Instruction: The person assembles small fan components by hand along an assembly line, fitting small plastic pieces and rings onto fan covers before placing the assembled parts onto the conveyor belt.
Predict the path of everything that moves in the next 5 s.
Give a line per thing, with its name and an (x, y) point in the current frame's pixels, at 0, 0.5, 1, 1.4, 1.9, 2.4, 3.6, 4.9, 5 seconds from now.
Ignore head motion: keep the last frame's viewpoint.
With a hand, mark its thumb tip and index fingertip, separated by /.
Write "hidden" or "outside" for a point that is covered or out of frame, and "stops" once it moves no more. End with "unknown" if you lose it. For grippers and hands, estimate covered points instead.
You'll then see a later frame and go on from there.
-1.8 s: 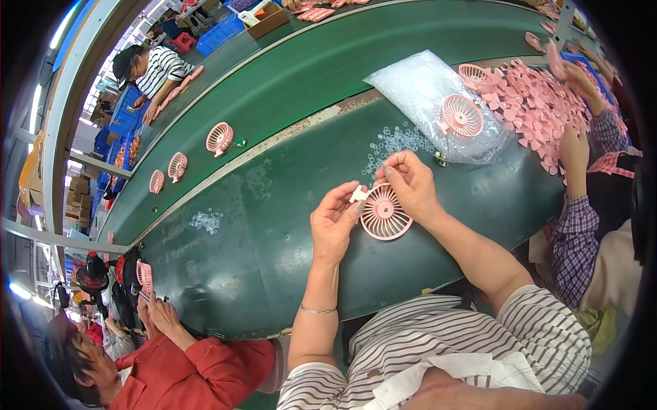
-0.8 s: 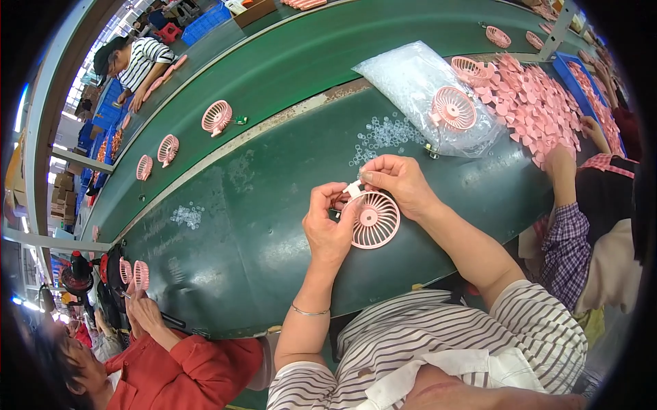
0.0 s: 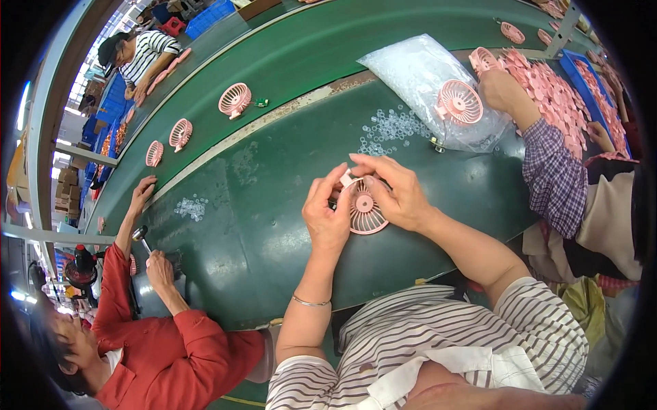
pink round fan cover: (365, 204) (383, 206) (335, 186) (411, 102) (519, 70) (519, 70) (519, 70) hidden hidden
pink round fan cover: (235, 99) (235, 99) (235, 99) (235, 99) (273, 71) (287, 82) (366, 196) stops
left hand: (352, 187)/(340, 165) (355, 186)/(344, 169) (293, 172)/(282, 159) (379, 89)/(369, 82) (275, 75)/(252, 87) (265, 99)/(265, 101) (347, 189)/(335, 177) stops
right hand: (370, 181)/(358, 159) (365, 173)/(353, 171) (379, 151)/(376, 157) (369, 192)/(372, 183) (381, 188)/(375, 177) (382, 166)/(383, 163) (368, 173)/(370, 167) stops

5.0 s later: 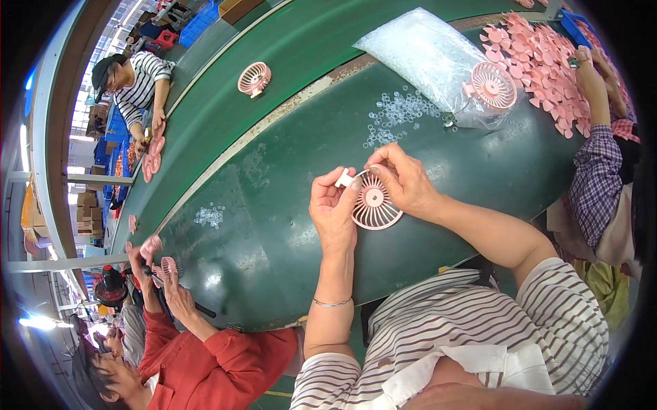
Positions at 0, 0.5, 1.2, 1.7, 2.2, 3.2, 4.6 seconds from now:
pink round fan cover: (375, 199) (365, 209) (340, 227) (356, 214) (349, 214) (335, 211) (489, 36)
pink round fan cover: (255, 78) (255, 78) (255, 78) (255, 78) (255, 78) (255, 78) (318, 33)
left hand: (355, 183)/(341, 171) (369, 177)/(353, 163) (352, 165)/(340, 159) (358, 184)/(343, 170) (359, 183)/(345, 171) (321, 181)/(310, 167) (303, 39)/(300, 43)
right hand: (375, 168)/(377, 163) (389, 154)/(387, 155) (385, 127)/(377, 120) (364, 158)/(361, 154) (358, 163)/(355, 160) (364, 138)/(357, 148) (393, 156)/(394, 152)

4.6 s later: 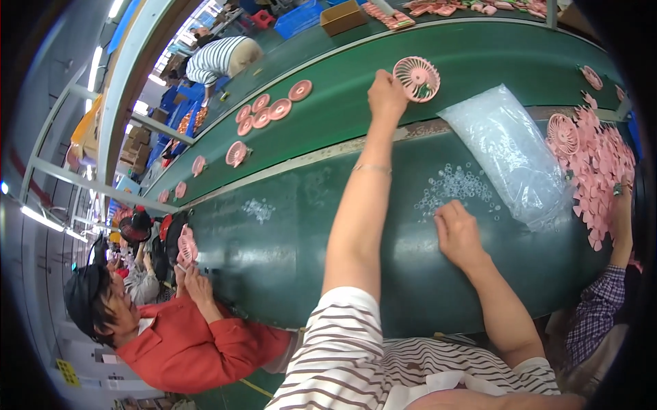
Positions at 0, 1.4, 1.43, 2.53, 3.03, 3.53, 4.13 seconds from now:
pink round fan cover: (416, 79) (430, 234) (429, 234) (430, 253) (427, 250) (423, 246) (434, 245)
left hand: (401, 81)/(397, 84) (415, 220)/(406, 206) (416, 220)/(407, 205) (424, 234)/(417, 219) (419, 230)/(409, 215) (413, 224)/(401, 199) (420, 226)/(419, 210)
right hand: (442, 218)/(443, 215) (437, 207)/(439, 203) (438, 207)/(440, 203) (434, 215)/(432, 211) (428, 223)/(422, 214) (426, 226)/(417, 213) (441, 210)/(429, 216)

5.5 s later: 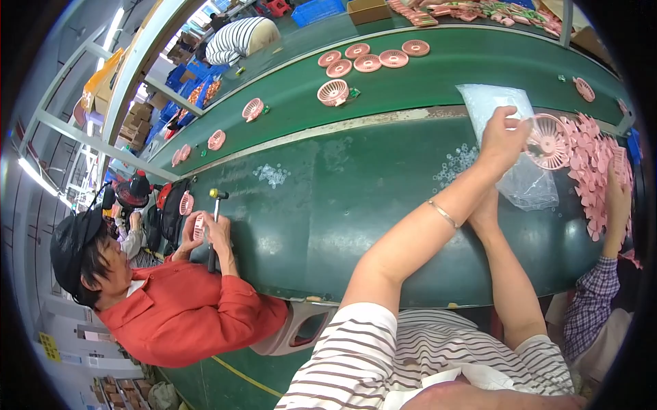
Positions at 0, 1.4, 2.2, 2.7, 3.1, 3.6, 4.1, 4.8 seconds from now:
pink round fan cover: (546, 141) (570, 160) hidden hidden hidden hidden hidden hidden
pink round fan cover: (333, 92) (406, 144) (415, 229) (420, 233) (424, 236) (426, 235) (434, 232) (437, 227)
left hand: (522, 124)/(507, 108) (373, 131)/(373, 133) (430, 213)/(426, 202) (436, 216)/(432, 203) (438, 217)/(434, 204) (439, 216)/(434, 203) (436, 215)/(432, 197) (430, 207)/(424, 193)
right hand: (457, 183)/(463, 177) (457, 180)/(457, 178) (470, 178)/(469, 176) (472, 175)/(471, 174) (473, 175)/(472, 172) (471, 177)/(471, 175) (466, 176)/(466, 177) (460, 180)/(459, 177)

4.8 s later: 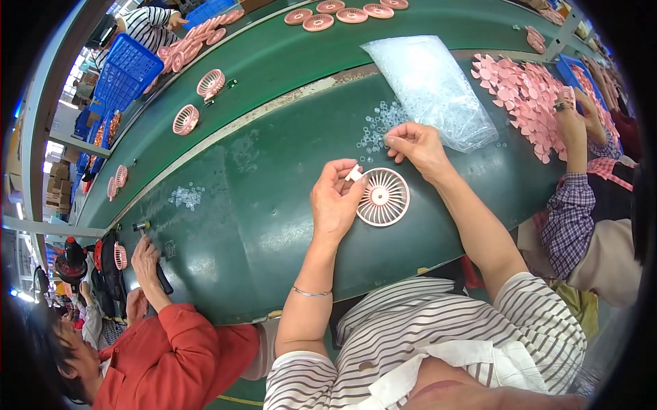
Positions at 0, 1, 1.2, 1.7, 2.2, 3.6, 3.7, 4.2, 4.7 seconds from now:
pink round fan cover: (381, 197) (383, 196) (377, 195) (377, 198) (375, 199) (477, 93) (492, 95) stops
pink round fan cover: (210, 83) (210, 83) (210, 83) (210, 83) (210, 83) (210, 83) (210, 83) (294, 44) (357, 180)
left hand: (365, 177)/(353, 164) (368, 173)/(353, 163) (366, 173)/(350, 165) (365, 172)/(350, 169) (360, 174)/(348, 171) (434, 69)/(428, 66) (393, 57)/(390, 50) (282, 49)/(274, 55) (346, 142)/(344, 140)
right hand: (389, 139)/(388, 137) (367, 154)/(369, 154) (362, 155)/(360, 156) (366, 157)/(365, 158) (365, 165)/(363, 162) (366, 166)/(373, 154) (372, 161)/(376, 152) (375, 163)/(373, 155) (377, 138)/(375, 132)

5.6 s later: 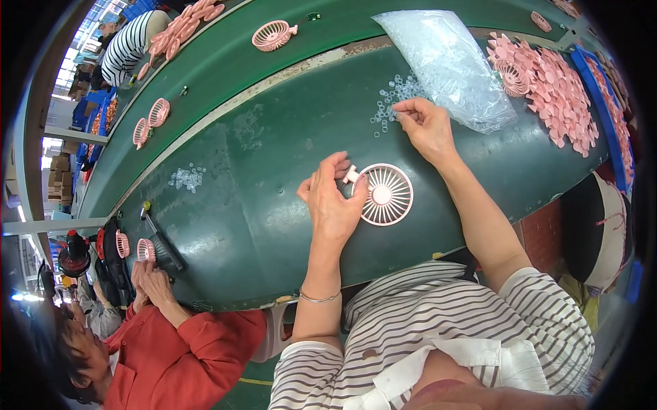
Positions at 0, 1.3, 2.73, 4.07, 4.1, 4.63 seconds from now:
pink round fan cover: (383, 194) (382, 188) (399, 173) (409, 172) (407, 172) (404, 168)
left hand: (362, 177)/(349, 160) (358, 169)/(345, 165) (370, 155)/(360, 138) (380, 156)/(367, 146) (379, 156)/(366, 146) (372, 153)/(361, 133)
right hand: (400, 115)/(397, 109) (396, 118)/(394, 112) (387, 126)/(381, 119) (386, 137)/(381, 128) (386, 139)/(381, 131) (385, 128)/(372, 121)

